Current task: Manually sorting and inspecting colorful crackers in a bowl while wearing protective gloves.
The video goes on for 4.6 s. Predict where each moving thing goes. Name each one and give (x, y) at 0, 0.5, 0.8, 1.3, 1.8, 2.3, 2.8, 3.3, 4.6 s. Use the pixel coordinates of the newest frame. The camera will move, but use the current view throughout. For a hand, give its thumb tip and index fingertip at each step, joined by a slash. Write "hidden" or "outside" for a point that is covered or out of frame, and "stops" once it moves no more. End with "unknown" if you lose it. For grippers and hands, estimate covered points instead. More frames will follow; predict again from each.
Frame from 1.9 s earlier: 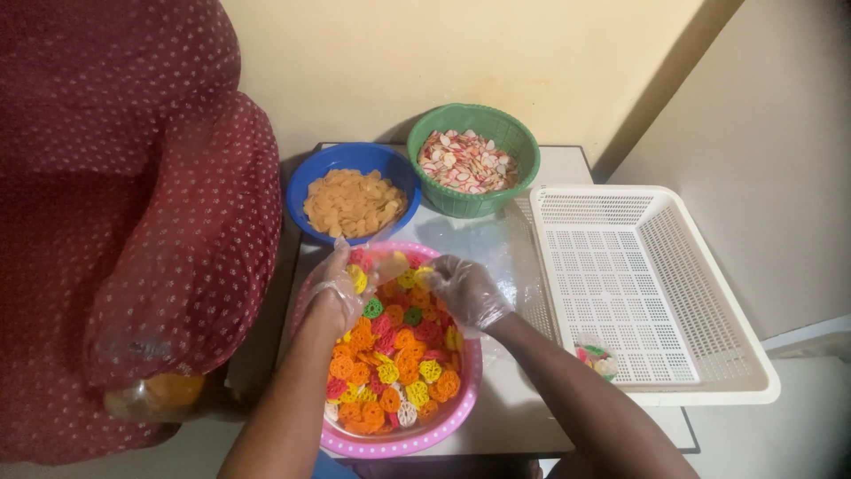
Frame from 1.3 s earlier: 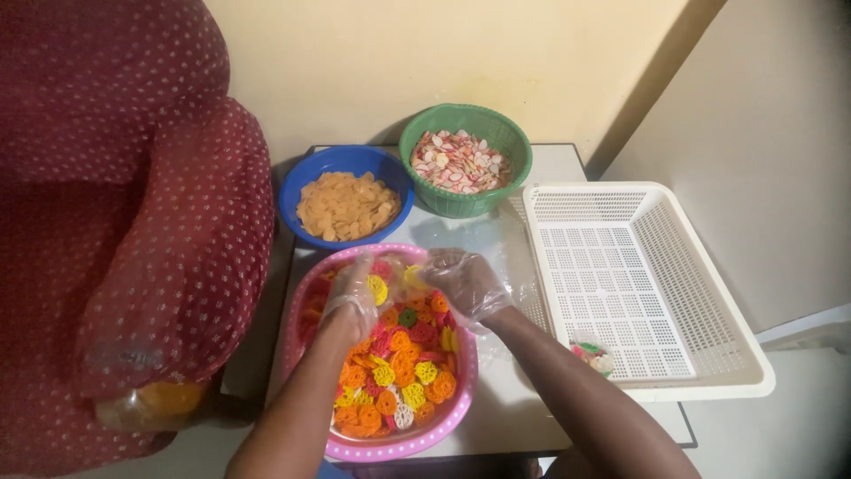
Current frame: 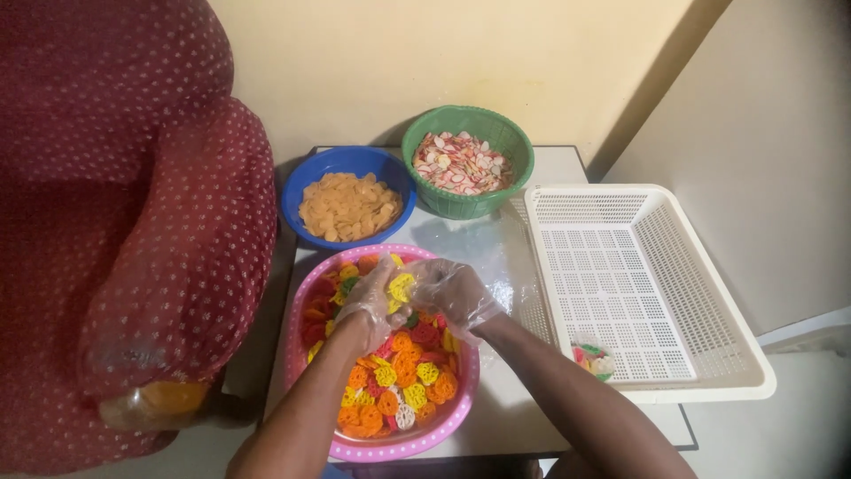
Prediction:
clear plastic bag of crackers: (400, 289) (397, 289) (399, 286) (401, 285) (399, 284) (398, 285) (399, 291) (387, 273) (378, 274)
yellow lattice cracker: (402, 286) (398, 279) (403, 277) (403, 275) (402, 275) (400, 277) (397, 283) (377, 266) (367, 267)
left hand: (394, 254)/(403, 272) (391, 257)/(401, 273) (393, 258)/(390, 269) (389, 253)/(388, 272) (389, 251)/(389, 271) (386, 256)/(381, 271) (399, 260)/(389, 267) (369, 242)/(376, 260) (353, 243)/(371, 268)
right hand: (413, 274)/(412, 282) (417, 282)/(416, 293) (416, 284)/(415, 295) (413, 287)/(410, 286) (401, 287)/(396, 276) (404, 288)/(405, 273) (420, 298)/(398, 267) (447, 257)/(436, 262) (459, 354)/(460, 343)

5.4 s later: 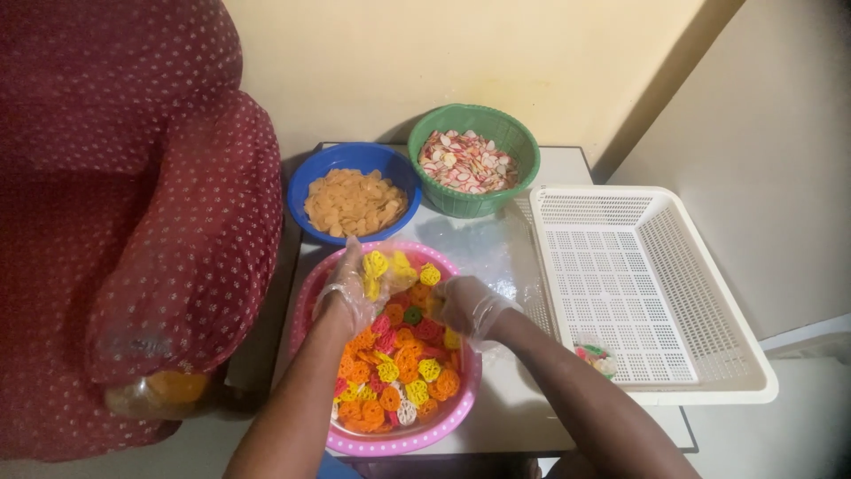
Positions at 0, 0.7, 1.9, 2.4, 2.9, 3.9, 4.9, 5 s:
clear plastic bag of crackers: (386, 270) (402, 281) (403, 289) (402, 284) (380, 268) (388, 272) stops
yellow lattice cracker: (436, 298) (423, 279) (401, 303) (402, 284) (372, 264) (379, 268) stops
green lattice cracker: (412, 315) (412, 315) (412, 315) (412, 315) (412, 315) (413, 318) (442, 240) (431, 250)
left hand: (356, 232)/(375, 260) (387, 247)/(396, 264) (408, 246)/(409, 268) (402, 257)/(400, 263) (349, 231)/(374, 262) (355, 242)/(369, 265) (356, 236)/(377, 265) (365, 234)/(377, 262)
right hand: (434, 316)/(430, 303) (419, 283)/(429, 286) (411, 286)/(410, 283) (420, 286)/(413, 287) (426, 278)/(423, 278) (412, 327)/(408, 311) (441, 241)/(442, 244) (421, 252)/(423, 254)

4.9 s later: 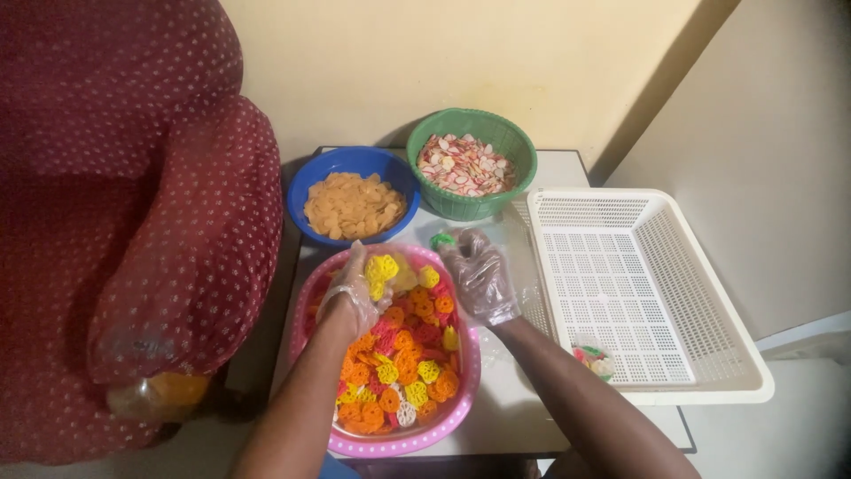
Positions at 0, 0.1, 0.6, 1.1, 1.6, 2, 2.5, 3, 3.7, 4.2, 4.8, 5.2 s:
clear plastic bag of crackers: (390, 273) (390, 276) (401, 287) (401, 287) (400, 289) (402, 286) (394, 277) stops
green lattice cracker: (441, 241) (430, 250) (409, 284) (397, 293) (399, 295) (402, 290) (390, 282) (386, 277) (388, 279) stops
left hand: (357, 237)/(377, 266) (366, 235)/(377, 263) (392, 250)/(398, 272) (401, 252)/(402, 274) (406, 254)/(398, 266) (406, 247)/(397, 259) (386, 233)/(389, 261) (370, 234)/(378, 262) (376, 234)/(371, 257) (375, 237)/(375, 261) (378, 235)/(383, 260) (378, 233)/(383, 261)
right hand: (440, 242)/(441, 244) (421, 252)/(423, 254) (418, 291)/(413, 294) (403, 295)/(402, 297) (407, 296)/(406, 294) (426, 283)/(410, 283) (462, 237)/(451, 244) (437, 349)/(447, 341) (434, 345)/(443, 318) (436, 338)/(442, 317) (423, 324)/(428, 321) (444, 248)/(440, 252)

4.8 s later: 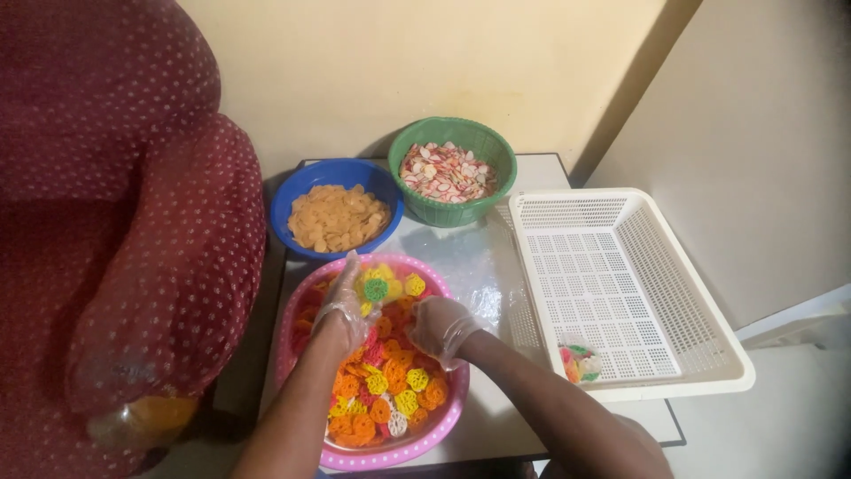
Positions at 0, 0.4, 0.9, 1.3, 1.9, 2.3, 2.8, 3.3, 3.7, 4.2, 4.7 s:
clear plastic bag of crackers: (380, 286) (380, 284) (386, 288) (385, 291) (383, 299) (388, 302) stops
green lattice cracker: (375, 289) (376, 288) (384, 296) (386, 299) (389, 307) stops
red lattice cracker: hidden (436, 251) (411, 275) (406, 286) (389, 289) (388, 292) (388, 295) (387, 298) stops
left hand: (359, 245)/(366, 269) (359, 243)/(367, 270) (371, 247)/(375, 264) (373, 256)/(376, 270) (386, 258)/(378, 271) (388, 264)/(386, 283) (389, 267)/(385, 278) (390, 265)/(385, 274) (390, 261)/(382, 272) (398, 261)/(392, 272) (395, 268)/(392, 279)
right hand: (410, 330)/(415, 327) (426, 254)/(423, 258) (398, 280)/(398, 276) (394, 297)/(399, 293) (397, 290)/(389, 292) (391, 289)/(388, 293) (392, 295)/(397, 300) (396, 289)/(393, 294) (400, 291)/(396, 296) (386, 306)/(399, 311) (396, 291)/(411, 292)

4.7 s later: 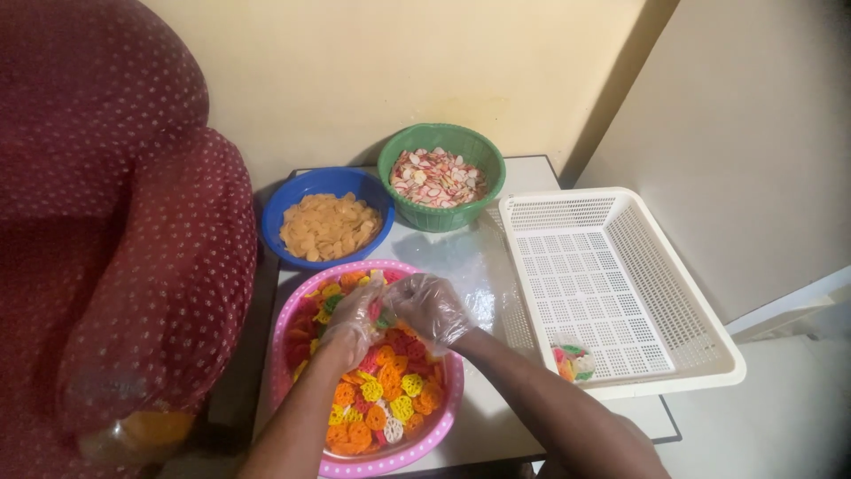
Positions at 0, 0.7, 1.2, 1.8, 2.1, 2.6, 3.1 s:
red lattice cracker: (374, 309) (365, 302) (362, 301) (364, 304) (361, 303) stops
left hand: (383, 276)/(382, 287) (366, 262)/(361, 278) (367, 267)/(360, 277) (366, 268)/(359, 275) (364, 267)/(358, 275) (355, 263)/(363, 280) (353, 262)/(365, 281)
right hand: (386, 299)/(402, 300) (429, 260)/(426, 264) (441, 350)/(436, 350) (433, 362)/(428, 360) (423, 365)/(420, 360) (407, 360)/(409, 354) (403, 332)/(409, 331)

